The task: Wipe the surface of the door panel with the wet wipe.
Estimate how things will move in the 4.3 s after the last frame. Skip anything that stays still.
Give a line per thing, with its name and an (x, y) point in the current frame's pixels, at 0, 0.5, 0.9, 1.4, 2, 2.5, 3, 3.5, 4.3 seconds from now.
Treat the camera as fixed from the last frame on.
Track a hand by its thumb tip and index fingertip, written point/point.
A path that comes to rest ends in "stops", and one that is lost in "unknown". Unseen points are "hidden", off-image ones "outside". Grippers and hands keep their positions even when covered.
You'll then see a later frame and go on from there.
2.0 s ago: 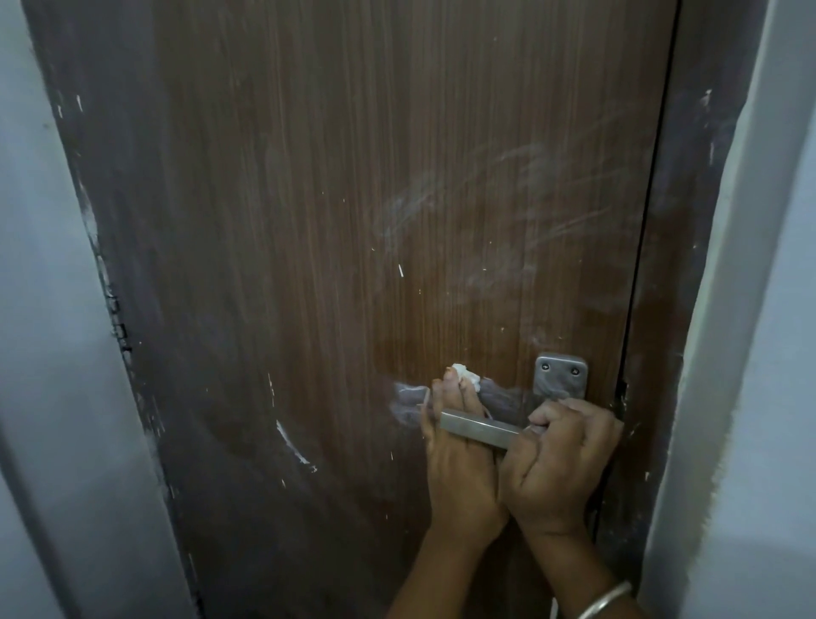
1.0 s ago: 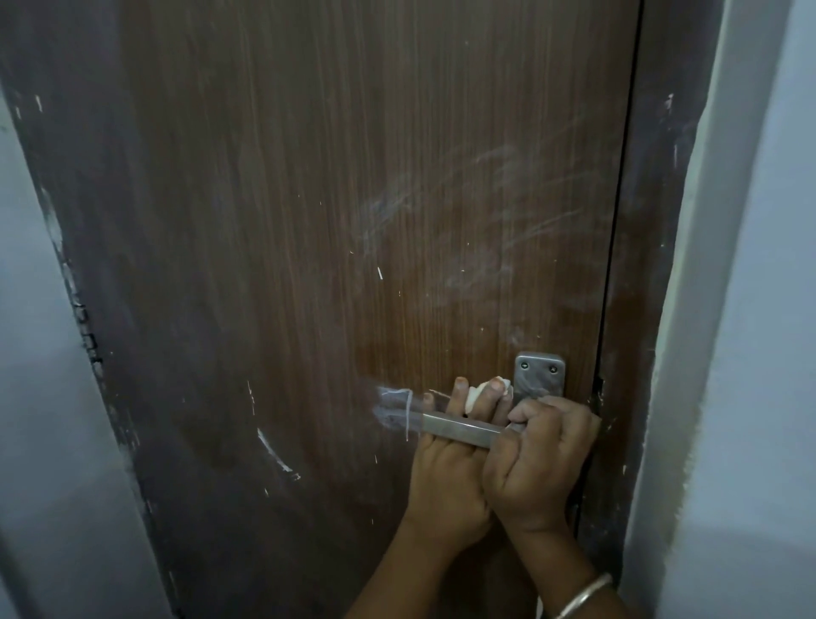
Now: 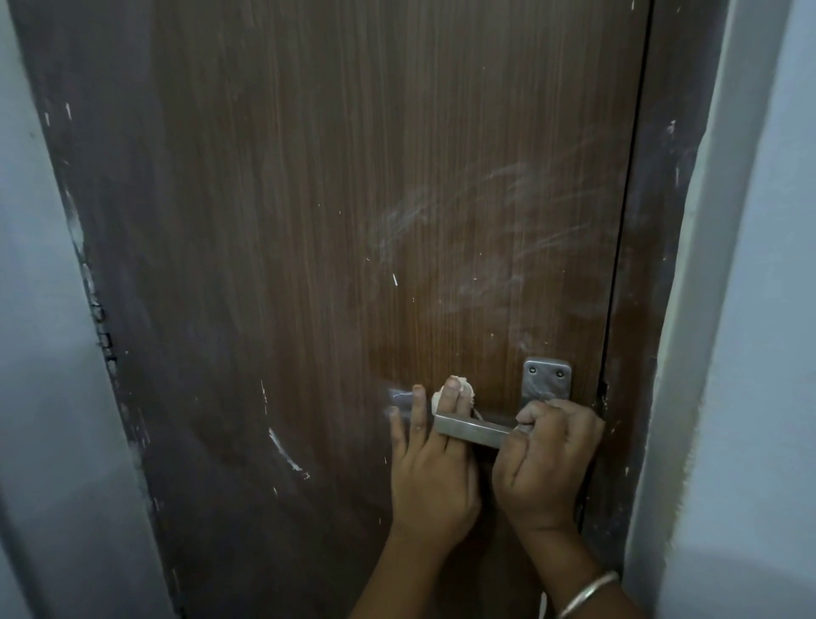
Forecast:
crumpled white wet wipe: (453, 396) (436, 393) (400, 381) (376, 380) (387, 386) (391, 386) (429, 391) (467, 403) (499, 405)
left hand: (474, 443)/(460, 384) (460, 445)/(448, 383) (425, 432)/(410, 369) (406, 432)/(376, 369) (406, 414)/(393, 364) (399, 396)/(393, 382) (438, 398)/(432, 389) (480, 403)/(471, 414) (506, 423)/(513, 444)

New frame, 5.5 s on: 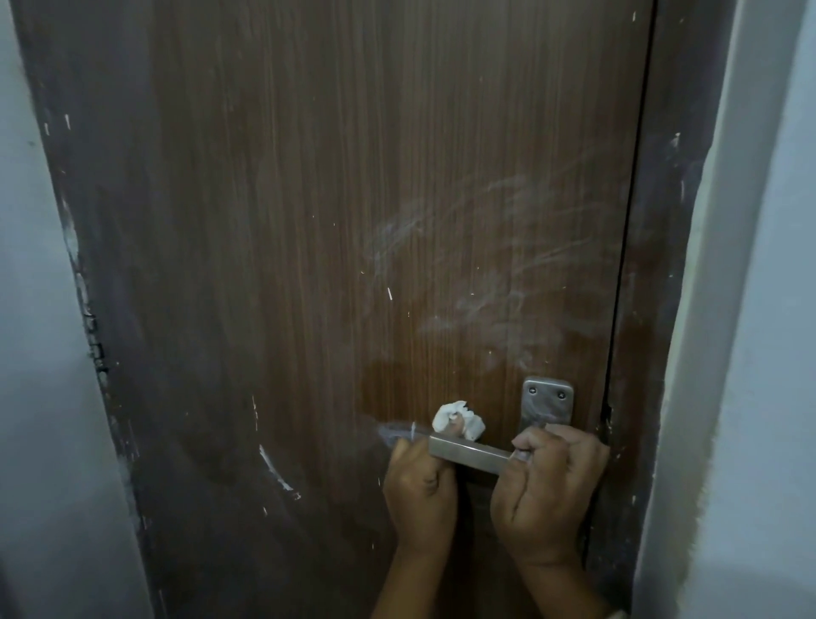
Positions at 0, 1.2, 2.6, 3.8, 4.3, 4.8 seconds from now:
crumpled white wet wipe: (458, 420) (370, 399) (499, 438) hidden (473, 468) (480, 439)
left hand: (449, 443)/(458, 428) (373, 412)/(367, 403) (496, 472)/(493, 459) (493, 480)/(491, 470) (469, 490)/(472, 482) (465, 470)/(470, 452)
right hand: (525, 443)/(520, 432) (527, 444)/(522, 435) (547, 445)/(530, 441) (542, 448)/(529, 443) stops

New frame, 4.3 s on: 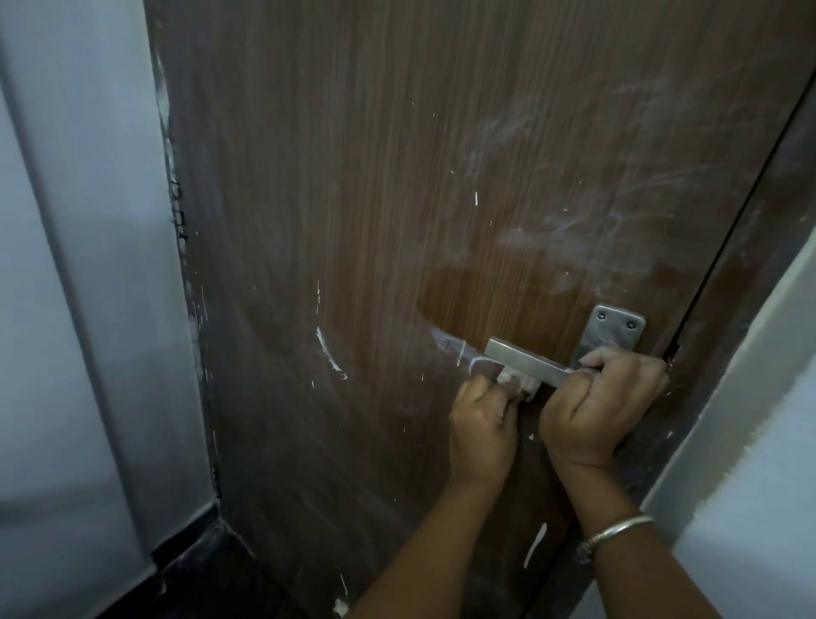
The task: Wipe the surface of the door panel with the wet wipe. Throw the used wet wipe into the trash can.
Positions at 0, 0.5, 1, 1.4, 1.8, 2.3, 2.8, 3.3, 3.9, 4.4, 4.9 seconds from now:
crumpled white wet wipe: (516, 380) (531, 356) (499, 385) (496, 351) (492, 362) (477, 362) (459, 368) (443, 358) (439, 354) (638, 262) (626, 291)
left hand: (509, 398)/(513, 392) (510, 380)/(519, 365) (493, 397)/(496, 386) (489, 366)/(496, 362) (488, 370)/(490, 363) (473, 371)/(475, 366) (455, 377)/(458, 376) (439, 364)/(443, 363) (441, 359)/(443, 361) (602, 263)/(606, 273) (610, 293)/(609, 301)
right hand: (596, 369)/(588, 360) (596, 368)/(587, 361) (598, 369)/(584, 363) (597, 370)/(585, 362) (595, 369)/(582, 362) (596, 368)/(583, 362) (596, 369)/(582, 362) (595, 369)/(584, 363) (591, 369)/(580, 364) (590, 363)/(578, 365) (582, 334)/(631, 288)

